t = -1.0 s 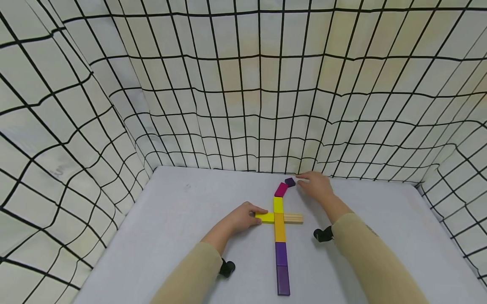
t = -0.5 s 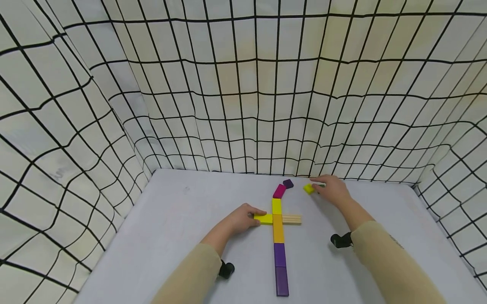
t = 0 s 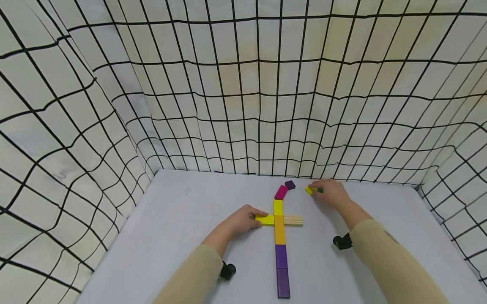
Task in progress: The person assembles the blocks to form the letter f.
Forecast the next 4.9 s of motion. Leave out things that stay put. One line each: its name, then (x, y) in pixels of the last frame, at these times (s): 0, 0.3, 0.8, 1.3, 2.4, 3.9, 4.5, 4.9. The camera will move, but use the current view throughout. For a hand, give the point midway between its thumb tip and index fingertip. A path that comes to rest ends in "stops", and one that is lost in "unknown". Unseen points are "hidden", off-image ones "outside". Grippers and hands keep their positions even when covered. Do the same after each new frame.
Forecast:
small yellow cube: (310, 191) (309, 191) (305, 189) (302, 186) stops
right hand: (301, 189) (300, 189) (297, 187) (292, 185) (294, 184) (291, 182) (292, 181) (306, 182)

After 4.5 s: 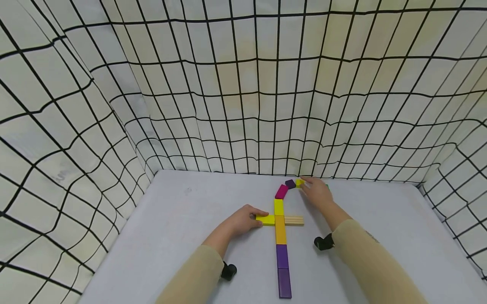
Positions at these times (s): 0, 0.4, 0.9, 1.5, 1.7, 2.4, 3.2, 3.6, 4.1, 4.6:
small green block: (325, 188) (325, 188) (325, 188) (323, 189) (323, 189) (320, 190) (312, 188) stops
right hand: (292, 180) (306, 181) (315, 183) (315, 186) (315, 186) (311, 188) (302, 187) stops

